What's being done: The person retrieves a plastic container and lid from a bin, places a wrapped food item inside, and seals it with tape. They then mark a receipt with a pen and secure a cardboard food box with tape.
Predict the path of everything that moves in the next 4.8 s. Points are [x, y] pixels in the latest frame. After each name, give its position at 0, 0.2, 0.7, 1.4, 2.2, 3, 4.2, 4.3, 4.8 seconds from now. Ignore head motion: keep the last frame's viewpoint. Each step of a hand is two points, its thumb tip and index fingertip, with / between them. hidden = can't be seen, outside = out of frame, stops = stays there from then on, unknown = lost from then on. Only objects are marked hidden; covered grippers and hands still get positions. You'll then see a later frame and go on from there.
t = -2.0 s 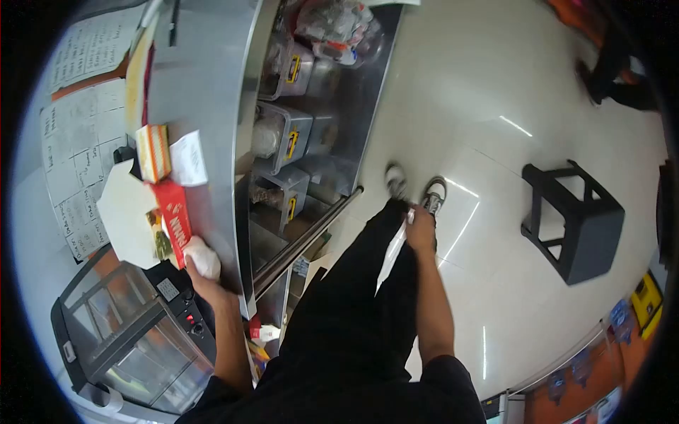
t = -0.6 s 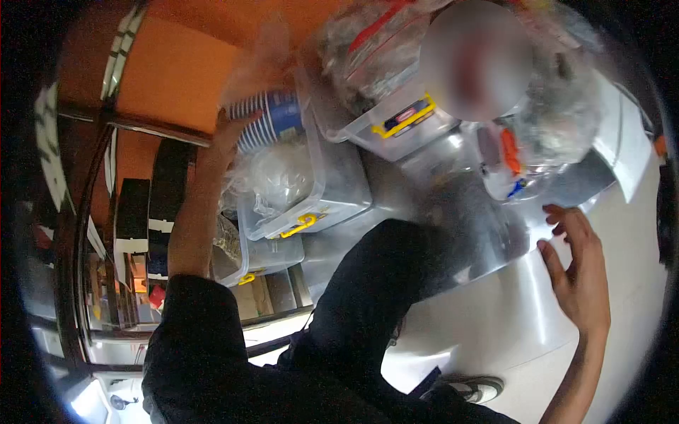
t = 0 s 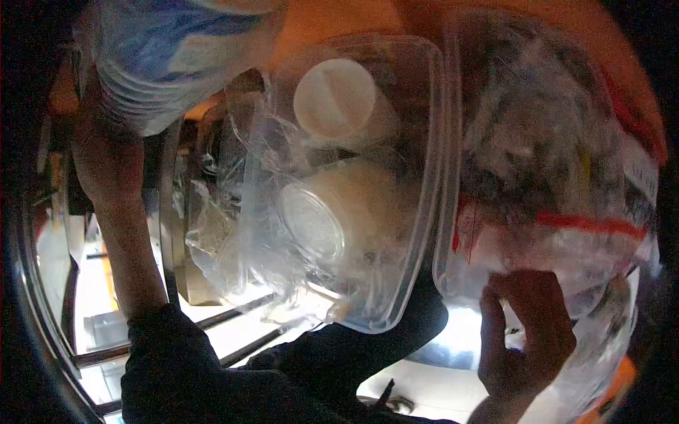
sleeve of blue paper cups: [175, 58] [180, 85] [190, 125] [231, 131] [317, 149] [344, 197] stops
bagged stack of clear round lids: [329, 217] [329, 217] [338, 211] [331, 201] [318, 215] stops
crumpled plastic bag of packaging: [210, 228] [210, 228] [210, 228] [210, 228] [210, 228] [224, 222] [215, 221] stops
left hand: [94, 88]/[107, 63] [98, 108]/[99, 68] [144, 139]/[117, 117] [137, 148]/[105, 148] [376, 266]/[398, 233] [266, 245]/[268, 238] [256, 266]/[264, 246] [253, 267]/[264, 247] [255, 259]/[263, 243]
right hand: [473, 310]/[478, 293] [299, 306]/[314, 224] [364, 214]/[369, 176] [361, 242]/[347, 205] [423, 362]/[427, 343] [445, 364]/[444, 349] [452, 357]/[452, 341] stops

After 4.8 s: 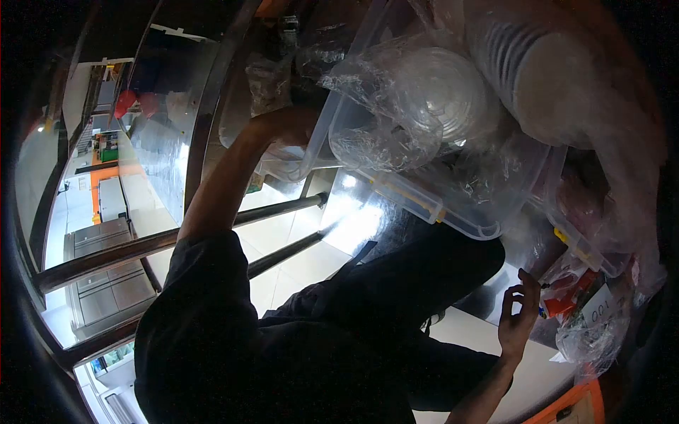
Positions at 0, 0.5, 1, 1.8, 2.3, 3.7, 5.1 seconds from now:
clear plastic clamshell container: hidden hidden hidden [304, 132] [299, 124] [536, 377] hidden
crumpled plastic bag of packaging: [269, 87] [269, 85] [268, 84] [260, 97] [274, 109] hidden hidden
left hand: [312, 142]/[328, 124] [307, 147]/[313, 138] [306, 146]/[312, 139] [296, 105]/[302, 98] [283, 80]/[290, 74] outside unknown
right hand: [513, 291]/[520, 270] [512, 289]/[518, 269] [512, 289]/[519, 267] [433, 274]/[434, 251] [289, 154]/[305, 141] [483, 368]/[502, 342] unknown

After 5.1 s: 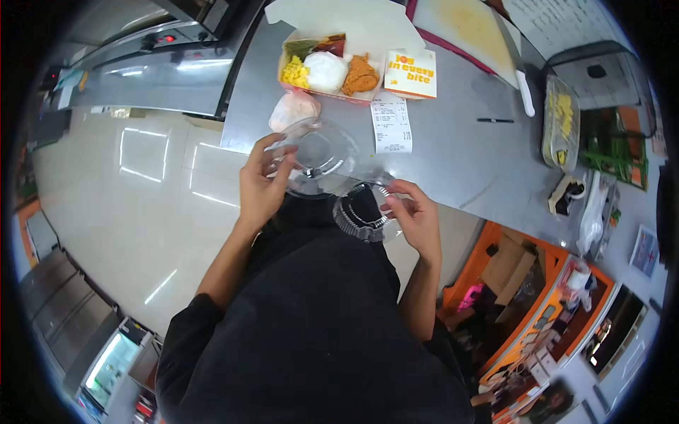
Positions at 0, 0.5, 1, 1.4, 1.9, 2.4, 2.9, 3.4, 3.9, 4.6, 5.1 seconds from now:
paper-wrapped food ball: [294, 108] [294, 108] [294, 108] [294, 108] [294, 108] [294, 108] [294, 108] [294, 108] [294, 108] [296, 118] [482, 153]
clear plastic clamshell container: [339, 178] [479, 175] [506, 195] [502, 188] [459, 204] [392, 254] [325, 272] [325, 266] [468, 263] [465, 126] [465, 123]
clear plastic clamshell container: hidden hidden hidden hidden hidden [346, 273] [312, 126] hidden hidden hidden hidden
left hand: [291, 157]/[283, 132] [496, 265]/[509, 240] [522, 260]/[532, 241] [517, 243]/[528, 232] [482, 253]/[493, 244] [317, 270]/[330, 265] [293, 126]/[295, 122] [297, 93]/[293, 91] [337, 233]/[341, 231] [317, 123]/[284, 96] [474, 166]/[490, 130]
right hand: [390, 197]/[390, 182] [524, 224]/[514, 200] [533, 247]/[540, 222] [522, 242]/[541, 213] [486, 249]/[486, 252] [398, 286]/[398, 288] [324, 287]/[322, 289] [322, 287]/[323, 290] [438, 264]/[448, 261] [471, 174]/[472, 167] [471, 174]/[474, 165]

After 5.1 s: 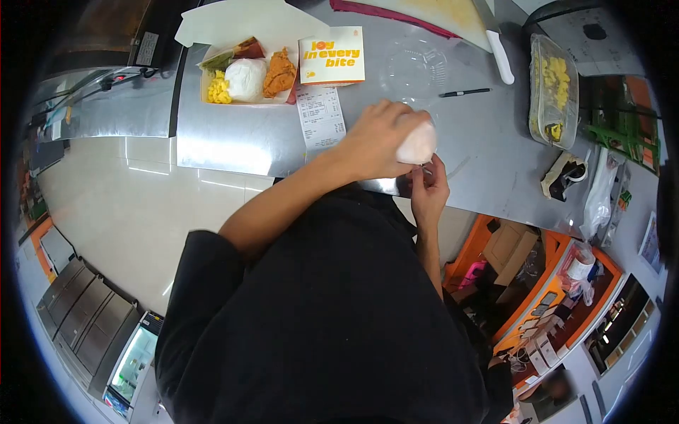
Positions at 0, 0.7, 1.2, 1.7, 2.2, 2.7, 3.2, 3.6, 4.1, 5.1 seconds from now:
paper-wrapped food ball: [417, 141] [422, 140] [432, 100] [414, 139] [430, 150] stops
clear plastic clamshell container: [416, 101] [414, 100] [432, 133] [435, 159] [410, 140] [401, 130] [399, 125] [397, 123] [453, 127] [453, 127]
small white and yellow carton: [332, 55] [332, 55] [332, 55] [332, 55] [332, 55] [332, 55] [332, 55] [332, 55] [332, 55] [364, 66]
short paper receipt: [320, 117] [320, 117] [320, 117] [320, 117] [320, 117] [320, 117] [321, 115] [320, 116] [315, 88] [356, 104]
left hand: [405, 158]/[422, 114] [416, 152]/[429, 113] [434, 115]/[431, 77] [405, 170]/[409, 136] [413, 208]/[424, 188] [341, 189]/[349, 168] [322, 170]/[320, 139] [326, 167]/[322, 136] [363, 130]/[344, 93] [378, 149]/[369, 114]
right hand: [417, 163]/[424, 151] [422, 165]/[431, 154] [444, 178]/[450, 168] [493, 157]/[504, 150] [462, 157]/[477, 157] [429, 164]/[442, 155] [435, 155]/[442, 145] [435, 150]/[441, 141] [472, 147]/[488, 137] [367, 98]/[372, 40]

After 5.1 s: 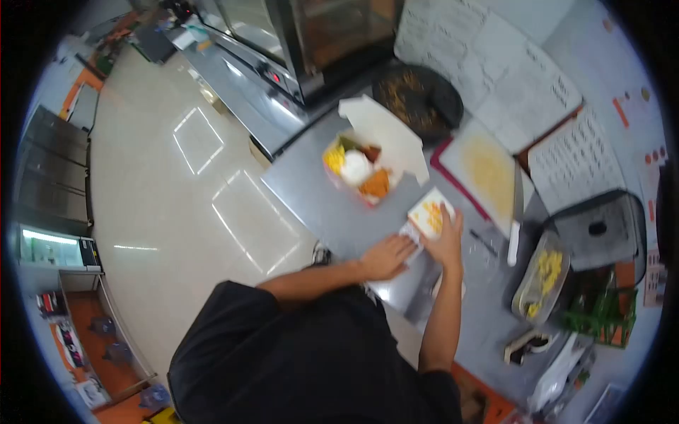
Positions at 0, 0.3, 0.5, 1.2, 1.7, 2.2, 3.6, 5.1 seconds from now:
small white and yellow carton: [430, 214] [431, 215] [430, 211] [434, 211] [437, 212] [437, 214] [433, 200] [448, 217]
short paper receipt: [410, 235] [411, 237] [412, 240] [415, 250] stops
long paper receipt: hidden hidden hidden hidden hidden hidden outside [300, 180]
left hand: [407, 271]/[416, 245] [413, 269]/[418, 237] [417, 264]/[417, 234] [413, 233]/[409, 220] [427, 225]/[426, 221] [394, 226]/[394, 222] outside [304, 175]/[322, 143]
right hand: [421, 235]/[445, 201] [420, 234]/[443, 200] [418, 231]/[442, 202] [428, 227]/[447, 199] [432, 225]/[448, 200] [422, 232]/[449, 201] [381, 154]/[407, 163] [345, 181]/[351, 182]

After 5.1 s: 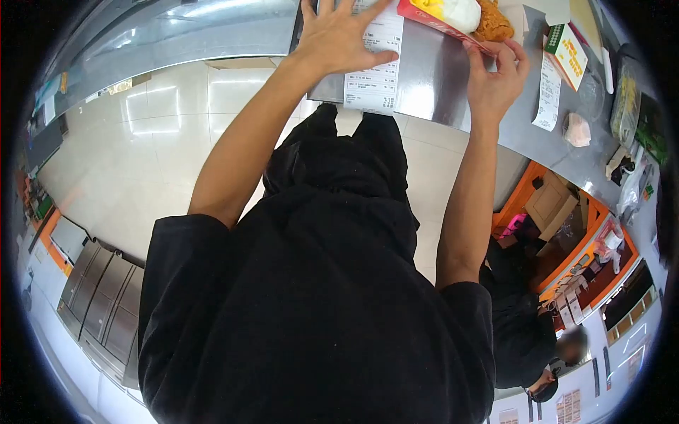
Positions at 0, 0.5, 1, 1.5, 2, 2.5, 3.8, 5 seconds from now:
long paper receipt: [373, 61] [380, 48] [384, 49] [384, 49] [384, 49] [384, 49] [385, 45] hidden
black pen: [590, 73] [590, 73] [590, 73] [590, 73] [590, 73] hidden [423, 81] [438, 92]
left hand: [389, 54]/outside [365, 78]/[354, 22] [424, 117]/[431, 111] [500, 141]/[506, 136] [409, 159]/[410, 154] [407, 155]/[407, 150] [371, 62]/[379, 8] unknown
right hand: [467, 42]/[481, 43] [470, 86]/[493, 83] [585, 164]/[588, 166] [613, 107]/[615, 101] [604, 82]/[601, 75] [626, 102]/[627, 95] [389, 51]/[394, 48] [404, 57]/[410, 55]

